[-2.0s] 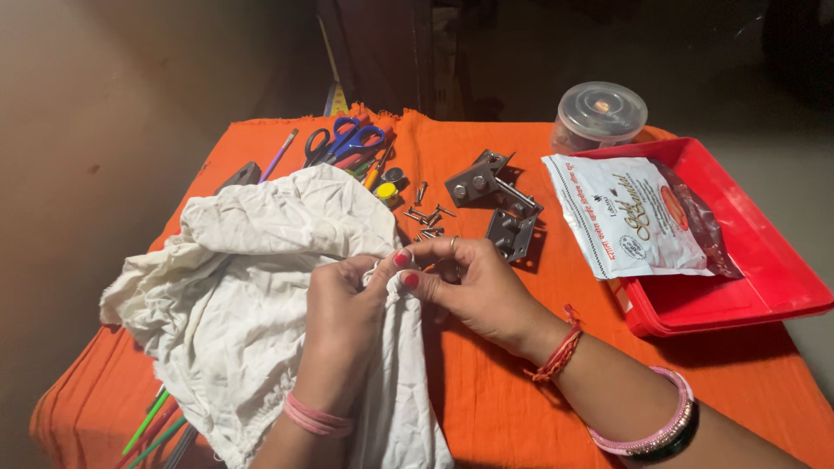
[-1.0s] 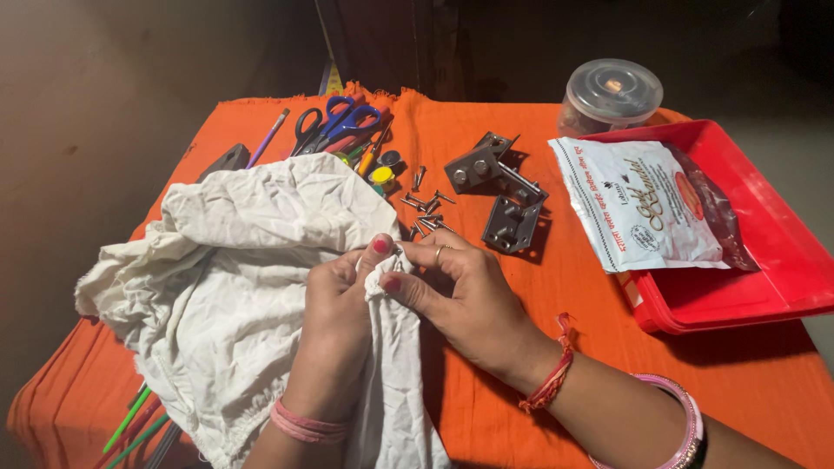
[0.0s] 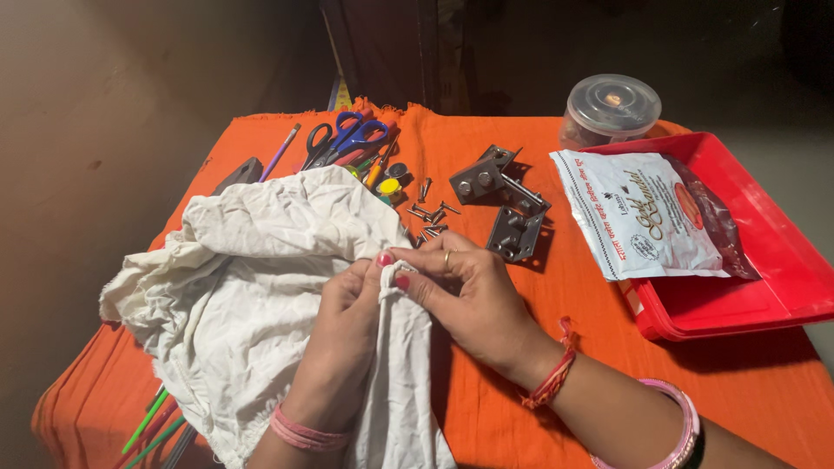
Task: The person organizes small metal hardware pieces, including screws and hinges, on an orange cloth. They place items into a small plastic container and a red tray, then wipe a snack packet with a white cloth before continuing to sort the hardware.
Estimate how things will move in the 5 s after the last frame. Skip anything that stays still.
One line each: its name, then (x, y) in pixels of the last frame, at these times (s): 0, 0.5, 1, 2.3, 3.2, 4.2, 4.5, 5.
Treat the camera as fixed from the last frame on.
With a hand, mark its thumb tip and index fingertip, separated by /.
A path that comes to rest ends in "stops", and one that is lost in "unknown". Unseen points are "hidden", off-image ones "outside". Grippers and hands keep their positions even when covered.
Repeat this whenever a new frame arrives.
white cloth: (271, 313) (274, 315) (275, 307) (283, 306) (293, 271) (291, 292) (288, 299) (294, 290)
left hand: (382, 260)/(410, 279) (407, 310)/(419, 264) (370, 268)/(391, 254) (398, 262)/(411, 265) (388, 261)/(394, 260) (398, 275)/(406, 269) (398, 266)/(410, 265) (406, 267)/(407, 264)
right hand: (401, 284)/(386, 256) (426, 254)/(404, 240) (407, 300)/(403, 235) (413, 282)/(399, 261) (405, 292)/(396, 247) (414, 276)/(395, 253) (412, 277)/(394, 254) (413, 274)/(401, 246)

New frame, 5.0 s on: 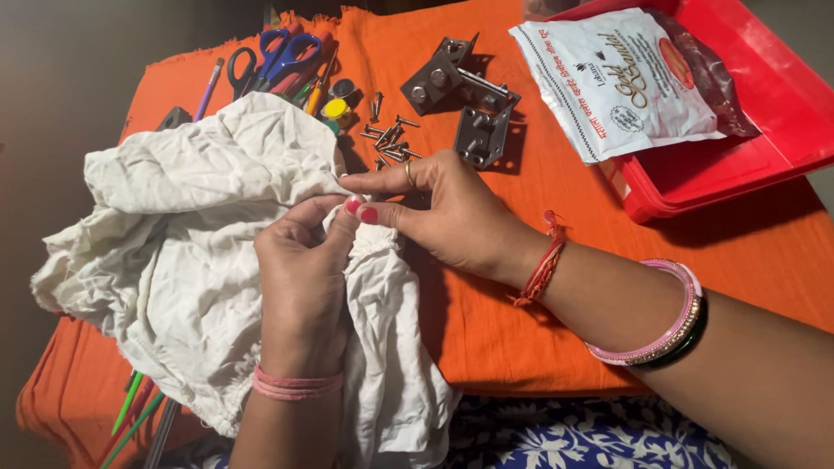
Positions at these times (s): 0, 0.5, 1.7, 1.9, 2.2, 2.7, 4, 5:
white cloth: (228, 261) (234, 258) (256, 233) (253, 230) (257, 231) (243, 242) (175, 275) (175, 275)
white printed foil packet: (628, 81) (628, 81) (628, 81) (628, 81) (628, 81) (628, 81) (628, 81) (611, 79)
bunch of small metal screws: hidden (370, 214) hidden hidden hidden (436, 198) hidden (472, 147)
left hand: (356, 207)/(359, 204) (351, 226)/(362, 199) (359, 201)/(344, 147) (353, 205)/(341, 152) (346, 200)/(330, 145) (199, 225)/(182, 172) (417, 156)/(471, 147) (430, 97)/(486, 92)
right hand: (360, 214)/(343, 185) (379, 186)/(349, 175) (387, 191)/(363, 174) (418, 193)/(370, 172) (399, 180)/(381, 179) (438, 136)/(384, 162) (415, 135)/(444, 176) (524, 99)/(554, 42)

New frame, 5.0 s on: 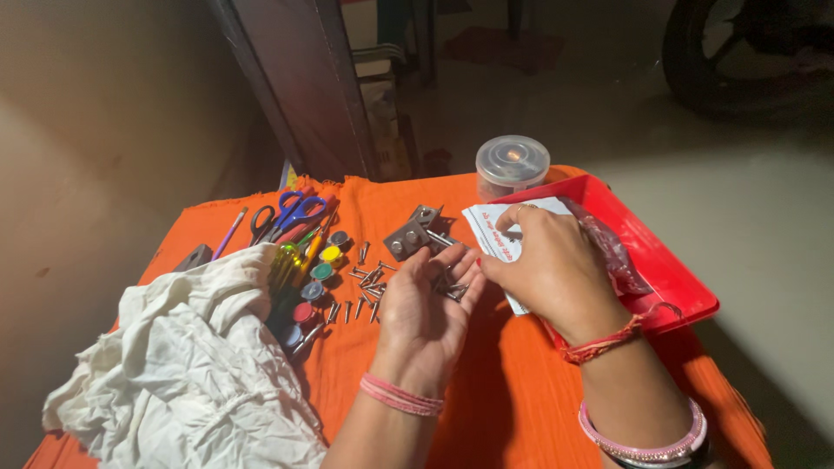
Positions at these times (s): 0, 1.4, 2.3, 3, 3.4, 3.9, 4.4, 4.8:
white printed foil packet: (547, 248) (573, 242) (604, 262) (571, 243) stops
bunch of small metal screws: (450, 285) (504, 241) hidden hidden hidden hidden hidden hidden
bunch of small metal screws: (370, 284) (370, 284) (370, 284) (370, 284) (370, 284) (393, 298) stops
left hand: (422, 249)/(461, 248) (479, 191)/(528, 210) (406, 194)/(449, 206) (359, 260)/(364, 251) (364, 276)/(364, 263) (383, 299)/(383, 290) (391, 299)/(388, 288) (381, 302)/(391, 290)
right hand: (486, 259)/(505, 224) (553, 226)/(551, 206) (515, 237)/(523, 217) (427, 302)/(420, 292) (424, 304)/(411, 294) (415, 300)/(415, 296) (414, 302)/(419, 300) (412, 304)/(411, 299)

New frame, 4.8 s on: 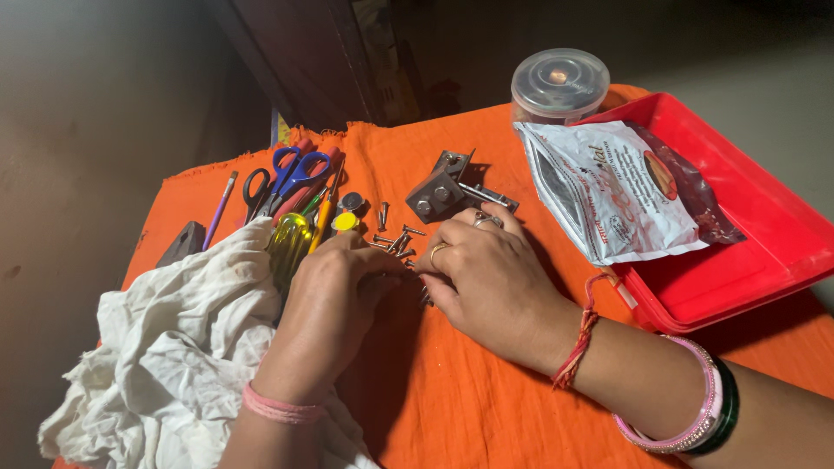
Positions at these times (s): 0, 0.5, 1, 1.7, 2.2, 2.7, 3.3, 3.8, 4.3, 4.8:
white cloth: (179, 362) (179, 362) (179, 362) (179, 362) (179, 362) (179, 362) (179, 362) (179, 362) (216, 398) (236, 446)
bunch of small metal screws: (405, 257) (405, 257) (408, 260) (419, 263) (409, 256) (409, 250) (409, 252) (424, 253) (404, 262) (397, 260)
left hand: (389, 281)/(400, 267) (389, 294)/(396, 279) (387, 250)/(374, 263) (388, 285)/(414, 270) (383, 255)/(387, 247) (391, 264)/(392, 242) (382, 239)/(379, 222) (386, 242)/(375, 221) (147, 317)/(93, 316) (227, 288)/(221, 297)
right hand: (426, 281)/(424, 274) (428, 283)/(438, 278) (423, 284)/(420, 260) (448, 270)/(428, 267) (436, 287)/(431, 276) (429, 262)/(426, 256) (421, 224)/(408, 222) (447, 224)/(404, 236) (438, 218)/(392, 235) (428, 214)/(377, 231)

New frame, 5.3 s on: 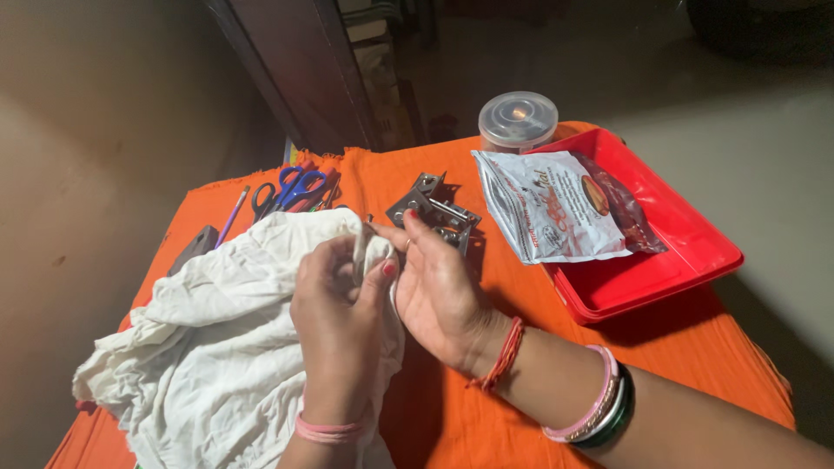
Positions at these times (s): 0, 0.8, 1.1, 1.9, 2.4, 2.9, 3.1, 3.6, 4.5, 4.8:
white cloth: (248, 345) (252, 330) (243, 326) (241, 339) (239, 345) (244, 348) (245, 347) (248, 341) (252, 342) (242, 339)
left hand: (387, 268)/(362, 245) (363, 270)/(371, 251) (346, 265)/(358, 241) (340, 271)/(352, 258) (343, 278)/(358, 267) (374, 298)/(375, 289) (364, 294)/(369, 284) (346, 285)/(353, 273) (396, 298)/(370, 280) (368, 277)/(356, 277)
right hand: (414, 213)/(355, 229) (337, 301)/(364, 224) (315, 330)/(338, 225) (339, 293)/(335, 242) (361, 280)/(346, 260) (407, 251)/(368, 253) (415, 238)/(380, 248) (387, 258)/(369, 254) (418, 229)/(361, 251) (387, 256)/(346, 267)

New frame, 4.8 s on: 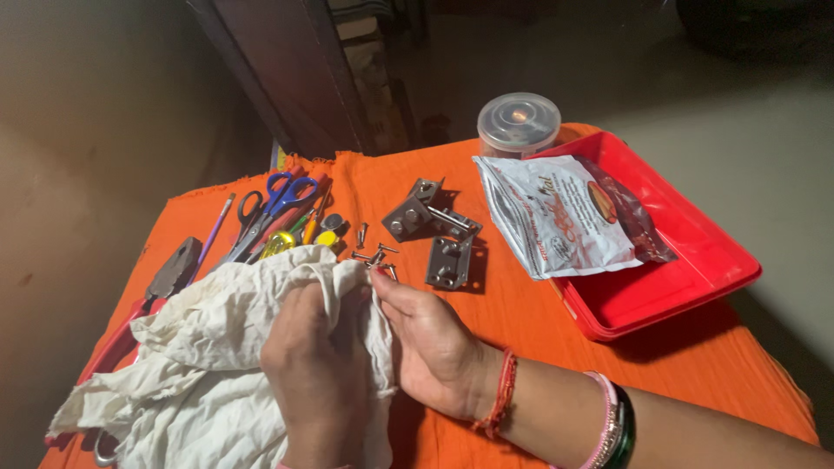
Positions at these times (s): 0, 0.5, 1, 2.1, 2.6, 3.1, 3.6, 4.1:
white cloth: (224, 367) (251, 354) (245, 355) (252, 360) stops
bunch of small metal screws: hidden hidden (403, 293) (433, 266) (445, 259) hidden hidden hidden
left hand: (360, 294)/(346, 295) (364, 306)/(358, 292) (306, 293)/(309, 274) (402, 274)/(420, 249) (424, 258)/(424, 245) (424, 277)/(433, 256) (418, 273)/(414, 272) (462, 232)/(455, 220)
right hand: (379, 271)/(336, 283) (391, 265)/(352, 283) (406, 256)/(361, 272) (460, 223)/(405, 234) (473, 213)/(407, 227) (469, 209)/(399, 230) (474, 213)/(405, 225) (461, 233)/(417, 211)

